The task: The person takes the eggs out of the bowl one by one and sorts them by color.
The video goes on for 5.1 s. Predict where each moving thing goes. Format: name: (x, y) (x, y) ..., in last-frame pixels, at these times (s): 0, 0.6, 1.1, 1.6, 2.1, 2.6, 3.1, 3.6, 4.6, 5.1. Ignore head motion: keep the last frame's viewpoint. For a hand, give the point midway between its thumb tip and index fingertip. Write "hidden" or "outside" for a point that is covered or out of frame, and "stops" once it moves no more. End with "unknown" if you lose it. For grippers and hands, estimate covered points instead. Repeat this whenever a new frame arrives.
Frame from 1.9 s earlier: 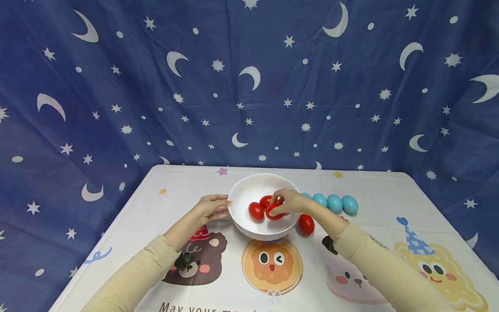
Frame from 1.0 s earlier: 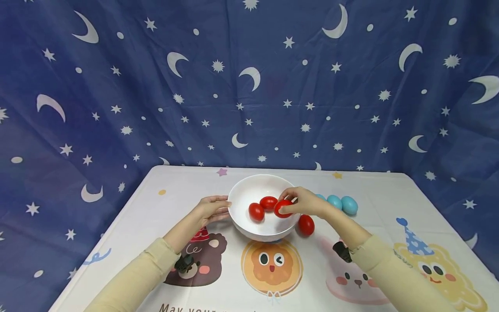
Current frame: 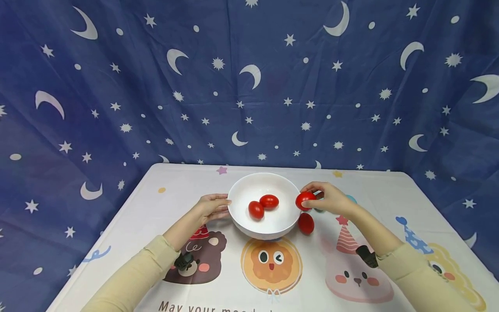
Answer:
red egg: (305, 201) (319, 206) (326, 215) (326, 224) (324, 223) stops
right hand: (301, 199) (313, 203) (320, 213) (321, 218) (321, 217) (321, 216) (324, 213) (324, 204) (290, 182) (274, 182)

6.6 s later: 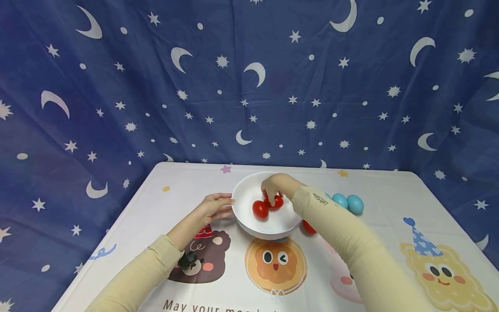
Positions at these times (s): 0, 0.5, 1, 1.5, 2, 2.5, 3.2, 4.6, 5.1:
red egg: (274, 201) (276, 201) (279, 199) (280, 198) (279, 192) (288, 189) (307, 194) (350, 220) (349, 224)
right hand: (270, 202) (271, 203) (273, 201) (274, 199) (274, 192) (285, 188) (303, 192) (346, 217) (345, 219)

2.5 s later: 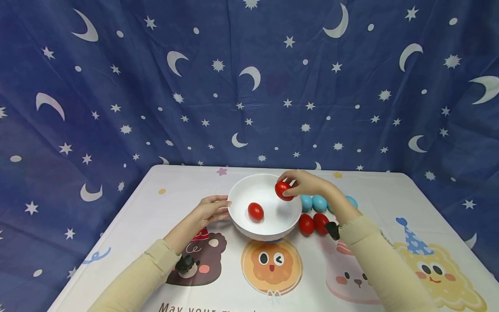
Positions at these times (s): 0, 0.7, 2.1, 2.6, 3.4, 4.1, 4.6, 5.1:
red egg: (284, 191) (302, 195) (344, 220) (343, 224) (340, 224) stops
right hand: (280, 189) (298, 193) (340, 217) (339, 220) (337, 220) (337, 219) (339, 215) (333, 206)

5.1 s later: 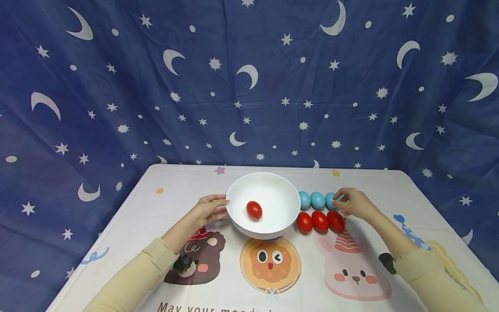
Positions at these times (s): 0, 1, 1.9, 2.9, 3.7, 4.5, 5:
right hand: (331, 204) (302, 187) (261, 183) (247, 197) (250, 211) (250, 207) (251, 201)

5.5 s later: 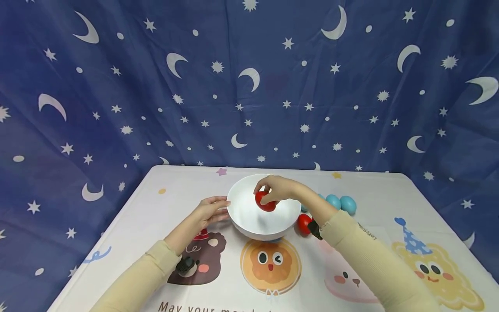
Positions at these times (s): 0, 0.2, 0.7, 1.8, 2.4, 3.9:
red egg: (266, 201) (269, 200) (289, 200) (356, 213) (358, 219) (356, 226)
right hand: (258, 200) (261, 197) (284, 196) (351, 208) (353, 213) (353, 220)

